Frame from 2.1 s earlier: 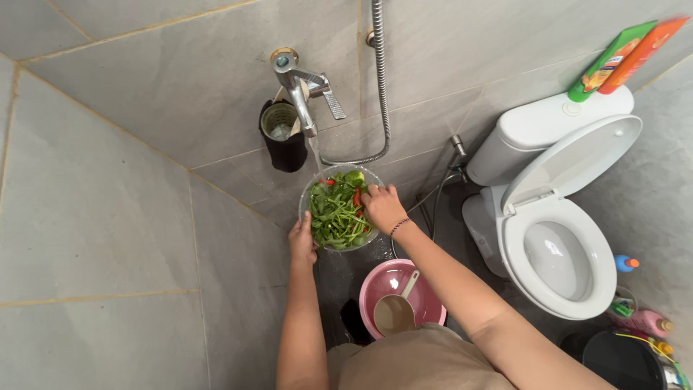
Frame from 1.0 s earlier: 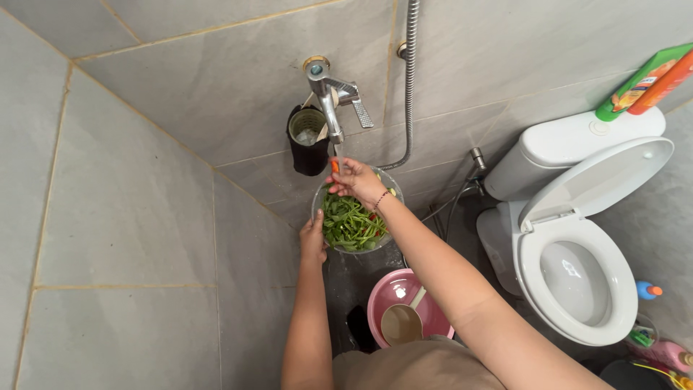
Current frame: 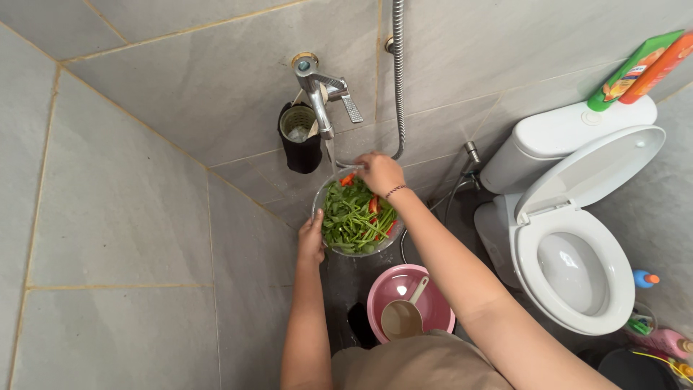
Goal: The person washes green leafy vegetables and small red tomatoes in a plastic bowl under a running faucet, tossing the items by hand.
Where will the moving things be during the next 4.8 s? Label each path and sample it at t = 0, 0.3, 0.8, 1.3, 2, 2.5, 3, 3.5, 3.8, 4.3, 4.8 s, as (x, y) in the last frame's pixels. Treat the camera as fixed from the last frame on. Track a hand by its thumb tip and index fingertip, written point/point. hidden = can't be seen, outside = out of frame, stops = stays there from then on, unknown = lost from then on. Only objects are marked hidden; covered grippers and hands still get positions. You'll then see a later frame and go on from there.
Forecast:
clear plastic bowl: (357, 212) (356, 202) (353, 198) stops
green leafy vegetables: (352, 218) (349, 209) (347, 204) (347, 208) (350, 214) (347, 210) stops
red tomato: (374, 204) (371, 194) (368, 188) hidden hidden hidden (369, 192) stops
red chili pepper: (348, 180) (345, 171) (342, 167) (341, 170) hidden hidden hidden hidden hidden hidden hidden
red chili pepper: hidden hidden hidden (363, 193) (330, 167) (326, 164) (342, 171) (342, 163) stops
right hand: (356, 173)/(357, 163) (381, 203)/(380, 200) (373, 211)/(370, 204) (365, 183)/(362, 181) (329, 178)/(326, 165) (328, 172)/(329, 171) (343, 166)/(343, 153) (389, 211)/(392, 203) (386, 209)/(386, 202) (390, 204)/(388, 198) (388, 189)/(380, 185)

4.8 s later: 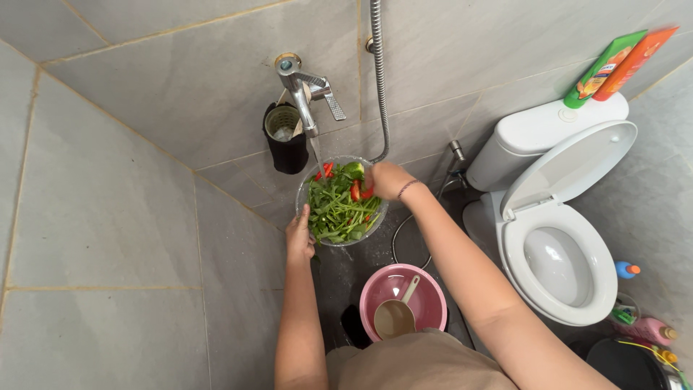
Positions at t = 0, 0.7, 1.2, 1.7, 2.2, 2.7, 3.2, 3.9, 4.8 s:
red chili pepper: (368, 192) (329, 172) (324, 174) (327, 162) hidden hidden hidden hidden hidden
red chili pepper: hidden hidden hidden hidden hidden hidden (365, 207) (323, 174) hidden
right hand: (377, 191)/(369, 187) (328, 180)/(323, 163) (324, 157)/(323, 165) (326, 169)/(325, 156) (365, 216)/(367, 211) (371, 223)/(359, 220) (374, 202)/(371, 202) (323, 173)/(317, 167) (350, 158)/(351, 137)

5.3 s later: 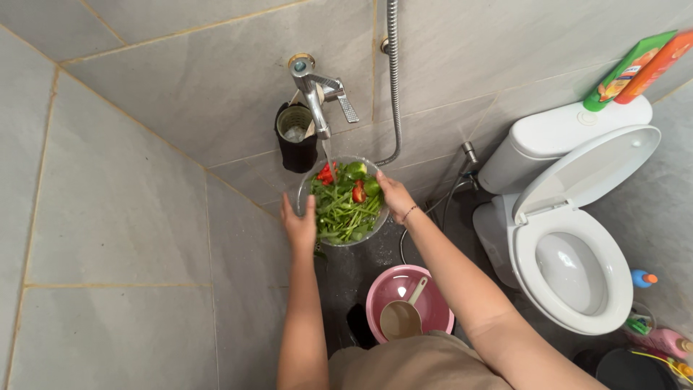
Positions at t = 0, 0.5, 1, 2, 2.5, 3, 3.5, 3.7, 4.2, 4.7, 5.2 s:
green leafy vegetables: (342, 210) (344, 216) (346, 213) (348, 214) (347, 216) (345, 219) (343, 216) (345, 217) (349, 219) (360, 222) (359, 220)
left hand: (312, 196)/(282, 193) (335, 205)/(321, 182) (339, 213)/(326, 186) (341, 226)/(345, 225) (347, 231)/(355, 224) (335, 179)/(332, 174) (331, 167)/(329, 166) (330, 164)/(331, 162) (334, 167)/(331, 160) (359, 205)/(352, 208) (353, 218)/(352, 218)

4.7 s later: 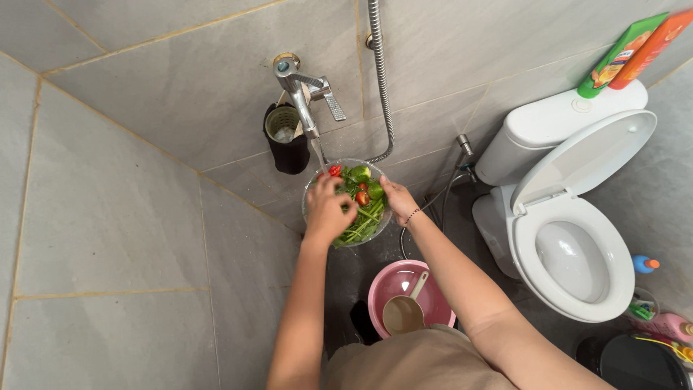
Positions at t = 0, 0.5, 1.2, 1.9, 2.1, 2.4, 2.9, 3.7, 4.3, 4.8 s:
green leafy vegetables: (357, 220) (356, 218) (343, 214) (343, 215) (344, 215) (345, 215) (349, 215) (347, 215) (351, 208) (339, 208)
red chili pepper: hidden hidden (329, 177) (329, 168) (321, 164) (319, 165) hidden hidden hidden hidden
left hand: (354, 203)/(348, 206) (350, 216)/(348, 216) (323, 173)/(323, 170) (331, 172)/(325, 159) (327, 167)/(321, 156) (327, 179)/(318, 157) (339, 209)/(344, 186) (332, 202)/(334, 185) (359, 202)/(351, 181) (287, 195)/(281, 187)

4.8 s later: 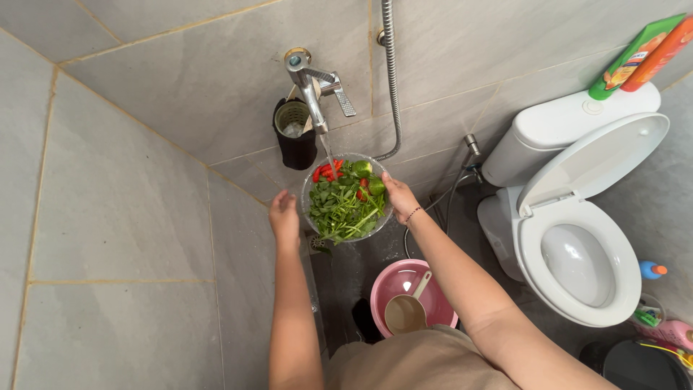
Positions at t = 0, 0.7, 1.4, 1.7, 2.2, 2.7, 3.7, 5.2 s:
green leafy vegetables: (342, 207) (347, 207) (346, 207) (344, 206) (341, 207) (344, 209) (342, 204) (353, 197)
left hand: (291, 192)/(286, 184) (314, 207)/(323, 208) (313, 208)/(324, 207) (311, 208)/(324, 207) (310, 208)/(321, 208) (314, 209)/(324, 207) (312, 207)/(323, 205) (313, 203)/(325, 201)
right hand: (384, 174)/(375, 179) (377, 165)/(383, 159) (358, 197)/(350, 180) (370, 183)/(359, 171) (355, 197)/(353, 177) (352, 197)/(349, 187) (368, 192)/(359, 194) (374, 170)/(369, 161)

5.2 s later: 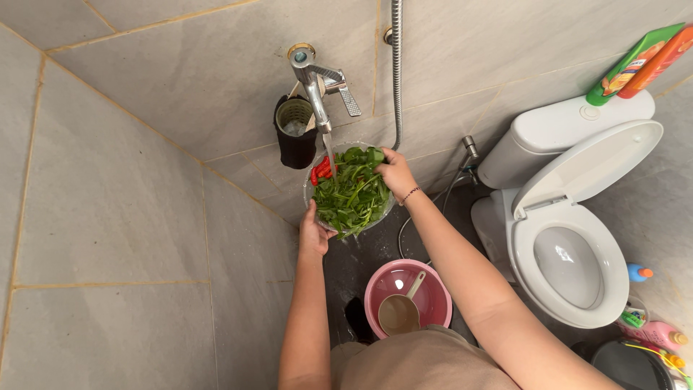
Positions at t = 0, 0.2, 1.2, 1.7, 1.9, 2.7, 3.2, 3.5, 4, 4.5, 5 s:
clear plastic bowl: (350, 188) (350, 189) (355, 189) (350, 190) (343, 194) (339, 196) stops
green leafy vegetables: (351, 195) (352, 194) (346, 203) (345, 211) (341, 209) (332, 209) (333, 215) (337, 215) stops
red tomato: hidden hidden (362, 177) (356, 171) (349, 182) (345, 181) (342, 185) (345, 187) (348, 186) (348, 190) (360, 167)
left hand: (311, 201)/(322, 199) (311, 200)/(321, 199) (314, 201)/(327, 199) (312, 202)/(321, 203) (307, 208)/(316, 209) (309, 217)/(319, 212) (306, 224)/(317, 219) (307, 223)/(319, 215) stops
right hand: (373, 168)/(368, 159) (379, 165)/(372, 152) (344, 213)/(325, 199) (338, 190)/(328, 186) (349, 175)/(334, 169) (355, 208)/(343, 195) (337, 200)/(340, 198) (360, 184)/(348, 170) (366, 179)/(367, 164) (356, 201)/(345, 179) (361, 178)/(364, 156)

